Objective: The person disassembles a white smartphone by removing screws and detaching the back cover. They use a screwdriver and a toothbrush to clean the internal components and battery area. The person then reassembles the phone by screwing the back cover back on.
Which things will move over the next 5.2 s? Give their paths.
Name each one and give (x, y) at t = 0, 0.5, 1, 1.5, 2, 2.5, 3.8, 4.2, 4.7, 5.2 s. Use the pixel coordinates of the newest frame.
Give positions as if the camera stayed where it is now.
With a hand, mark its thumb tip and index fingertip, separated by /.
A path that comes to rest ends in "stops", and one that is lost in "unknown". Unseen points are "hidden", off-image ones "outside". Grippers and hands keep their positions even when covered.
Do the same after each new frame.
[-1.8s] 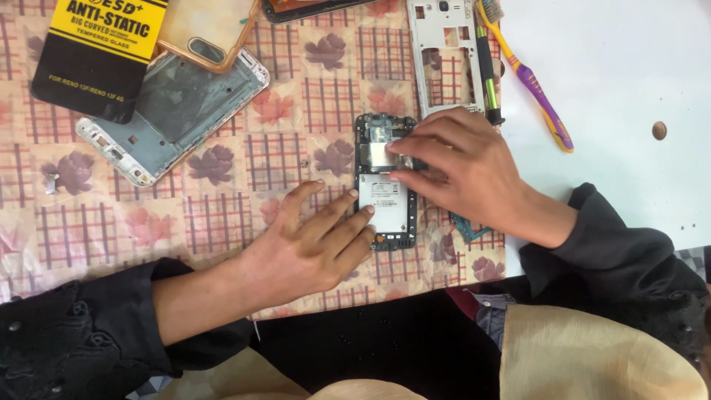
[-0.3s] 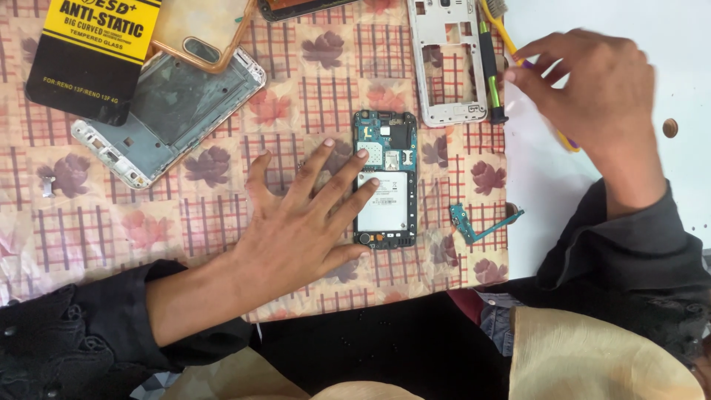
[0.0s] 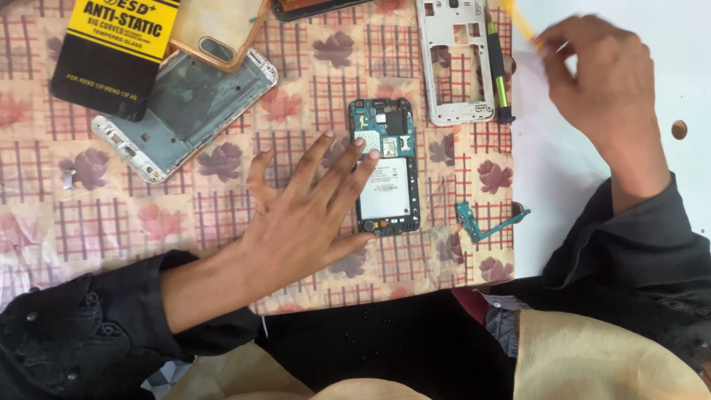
yellow and purple toothbrush: (542, 47) (451, 134) (449, 163) (445, 163) (464, 156) (478, 152) (431, 248) (424, 244) stops
teal L-shaped circuit board: (479, 233) (479, 233) (479, 233) (479, 233) (479, 233) (479, 233) (395, 230) stops
left hand: (371, 238)/(364, 160) (366, 240)/(355, 164) (361, 238)/(352, 161) (362, 239)/(349, 160) (361, 238)/(350, 158) (360, 234)/(348, 156) (365, 235)/(351, 159) (364, 235)/(352, 161) (362, 232)/(372, 225) (342, 236)/(358, 236)
right hand: (555, 47)/(550, 43) (477, 144)/(434, 123) (459, 160)/(426, 154) (456, 159)/(423, 155) (483, 160)/(441, 152) (495, 156)/(457, 145) (421, 237)/(405, 229) (418, 227)/(401, 222) stops

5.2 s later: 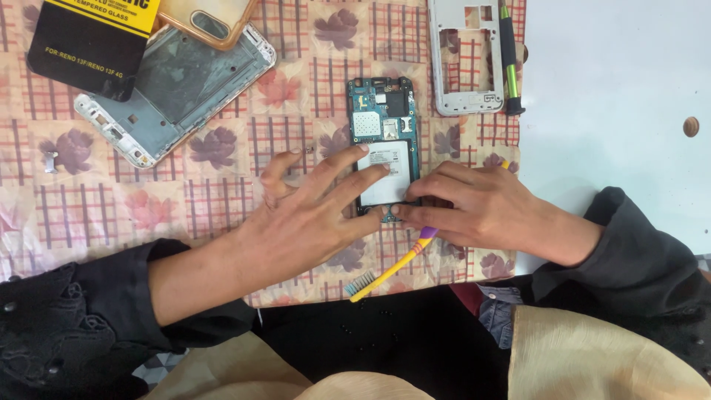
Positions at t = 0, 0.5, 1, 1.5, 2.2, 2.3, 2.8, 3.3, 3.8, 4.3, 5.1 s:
yellow and purple toothbrush: (428, 232) (493, 186) (474, 187) (491, 189) (493, 149) (484, 190) (470, 193) (462, 205) (559, 52) (528, 54) (527, 54)
teal L-shaped circuit board: (396, 216) (411, 211) stops
left hand: (344, 225)/(360, 225) (357, 237)/(372, 220) (354, 241)/(369, 226) (350, 240)/(367, 225) stops
right hand: (422, 220)/(402, 214) (487, 194)/(472, 182) (468, 199)/(458, 187) (479, 197)/(469, 187) (480, 160)/(484, 171) (471, 184)/(463, 181) (456, 202)/(451, 197) (451, 214)/(452, 209) (550, 71)/(553, 32) (533, 77)/(522, 35) (530, 74)/(521, 37)

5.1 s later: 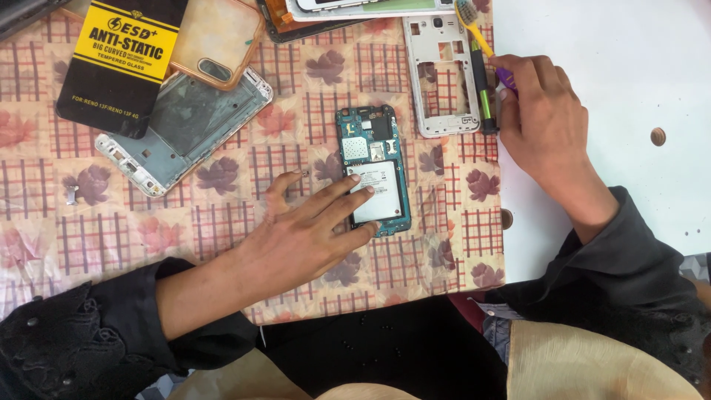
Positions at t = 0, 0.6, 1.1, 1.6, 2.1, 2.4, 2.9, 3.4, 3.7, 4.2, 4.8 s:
yellow and purple toothbrush: (504, 76) (523, 62) (514, 70) stops
green and black screwdriver: (481, 81) (481, 81) (481, 81) (481, 81) (483, 85) (527, 116) (506, 159) (467, 166) (472, 221) (459, 224) (463, 219)
white phone back housing frame: (441, 73) (441, 73) (441, 73) (441, 73) (441, 73) (441, 73) (441, 73) (427, 99) (393, 165) (389, 166) (375, 175)
left hand: (348, 253)/(367, 235) (346, 239)/(368, 234) (344, 238)/(370, 231) (349, 240)/(369, 231) (323, 172)/(329, 151) (297, 157)/(296, 149) (340, 197)/(337, 184) (337, 207)/(341, 195) (340, 203)/(349, 188) (333, 194)/(347, 176) (334, 203)/(344, 182)
right hand: (512, 93)/(500, 60) (530, 83)/(522, 53) (534, 77)/(515, 63) (511, 96)/(492, 84) (487, 143)/(490, 113) (560, 122)/(573, 112) (463, 177)/(488, 142) (442, 180)/(446, 153) (418, 249)/(410, 220) (406, 247)/(401, 221) (402, 258)/(389, 230)

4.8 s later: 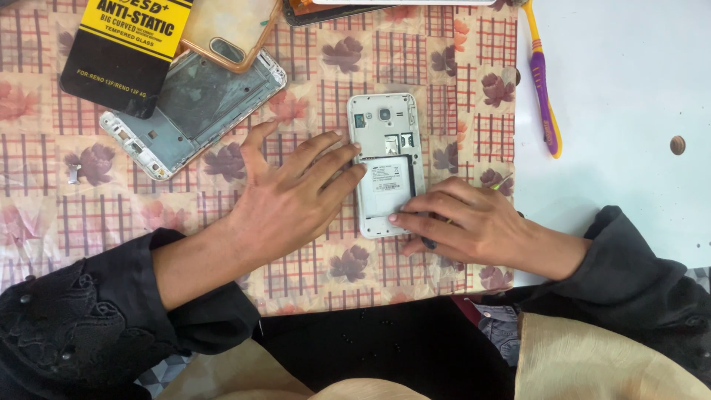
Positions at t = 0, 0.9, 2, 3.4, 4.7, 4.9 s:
green and black screwdriver: (472, 213) (471, 214) (503, 235) (532, 213) (532, 200) (534, 202)
white phone back housing frame: (387, 164) (384, 168) (392, 211) (430, 283) (413, 249) (412, 244)
opened smartphone body: (386, 170) (384, 174) (392, 217) (430, 283) (417, 252) (415, 247)
left hand: (342, 192)/(354, 171) (355, 209)/(349, 176) (365, 278)/(372, 239) (367, 231)/(374, 228) (372, 246)/(378, 224) (373, 227)/(382, 215)
right hand: (407, 251)/(396, 222) (413, 235)/(396, 218) (423, 265)/(418, 270) (493, 282)/(511, 273) (472, 265)/(474, 258) (460, 256)/(466, 252)

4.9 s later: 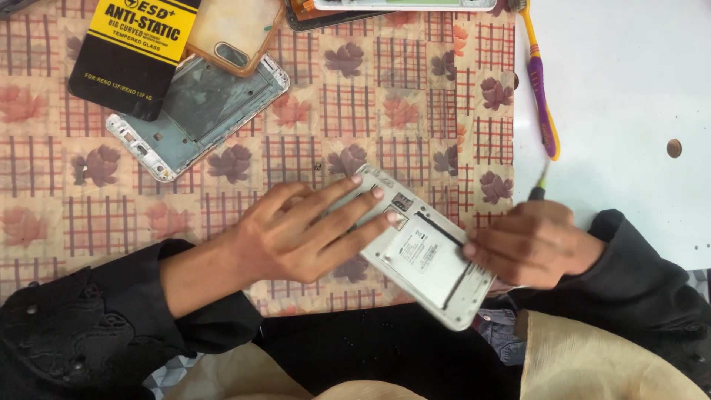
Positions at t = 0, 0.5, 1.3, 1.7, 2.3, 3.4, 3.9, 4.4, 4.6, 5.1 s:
green and black screwdriver: (534, 202) (535, 199) (505, 192) (538, 194) (531, 202) (530, 183) (519, 191) (518, 195) stops
white phone back housing frame: (413, 244) (431, 162) (411, 181) stops
opened smartphone body: (417, 248) (429, 170) (413, 187) stops
left hand: (374, 228)/(383, 215) (335, 163)/(340, 118) (305, 169)/(309, 158) (305, 172)/(309, 156) (296, 168)/(311, 153) (335, 202)/(359, 186) (335, 205)/(359, 189) (334, 204)/(359, 190) (336, 209)/(359, 195) (332, 210)/(356, 198)
right hand: (460, 256)/(467, 252) (454, 208)/(454, 208) (455, 231)/(453, 202) (553, 201)/(581, 209) (540, 213)/(562, 218) (516, 181)/(572, 176) (501, 187)/(558, 186) (495, 194)/(555, 193) (494, 193)/(551, 195) (500, 193)/(568, 197)

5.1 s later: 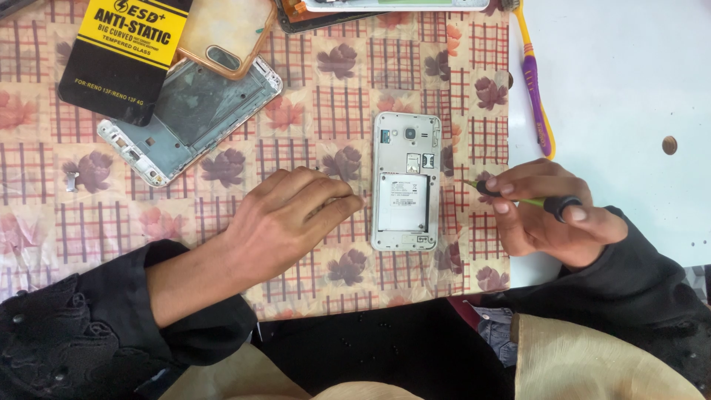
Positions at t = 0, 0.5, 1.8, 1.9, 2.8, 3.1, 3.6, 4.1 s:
green and black screwdriver: (518, 198) (509, 193) (493, 241) (485, 237) (494, 246) (500, 247) (496, 252) (507, 256)
left hand: (328, 211)/(351, 200) (334, 212)/(352, 202) (395, 221)/(396, 195) (400, 214)/(401, 188) (398, 209)/(399, 188) (401, 208)/(403, 186) (400, 210)/(402, 192) (397, 204)/(399, 183)
right hand: (496, 192)/(564, 196) (490, 188)/(556, 182) (582, 265)/(464, 229) (574, 269)/(458, 228) (531, 268)/(466, 237) (561, 270)/(469, 238) (591, 285)/(468, 247) (609, 289)/(477, 249)

